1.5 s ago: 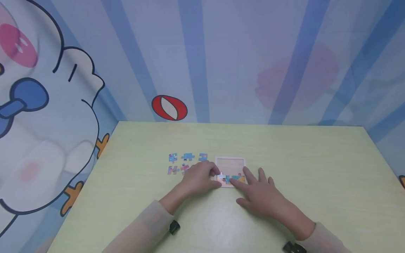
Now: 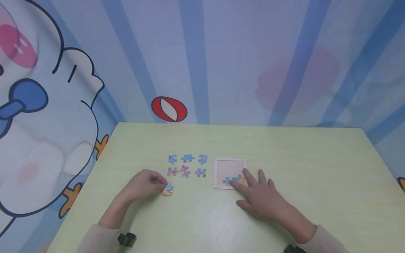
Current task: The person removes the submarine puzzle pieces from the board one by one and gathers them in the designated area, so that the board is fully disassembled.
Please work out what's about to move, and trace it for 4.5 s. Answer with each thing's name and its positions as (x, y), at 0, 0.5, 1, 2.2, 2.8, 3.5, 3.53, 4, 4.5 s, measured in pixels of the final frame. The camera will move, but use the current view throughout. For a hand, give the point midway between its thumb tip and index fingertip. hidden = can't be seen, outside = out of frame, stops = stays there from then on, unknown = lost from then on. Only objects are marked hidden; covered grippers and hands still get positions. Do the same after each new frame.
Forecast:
teal and orange edge puzzle piece: (230, 181) (230, 181) (230, 181) (231, 181) (231, 181) (215, 180) (214, 181) (190, 182) (186, 186)
left hand: (168, 181) (169, 179) (184, 171) (225, 177) (225, 176) (210, 173) (208, 173) (187, 175) (183, 179)

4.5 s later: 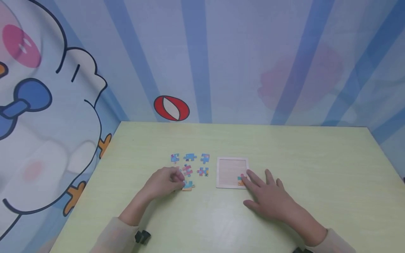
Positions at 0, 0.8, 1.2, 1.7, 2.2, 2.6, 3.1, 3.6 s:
orange and yellow corner puzzle piece: (242, 180) (242, 180) (242, 180) (242, 180) (244, 181) (245, 181) (241, 179) (220, 181)
left hand: (185, 179) (194, 174) (215, 170) (237, 171) (240, 175) (239, 174) (237, 169) (218, 170)

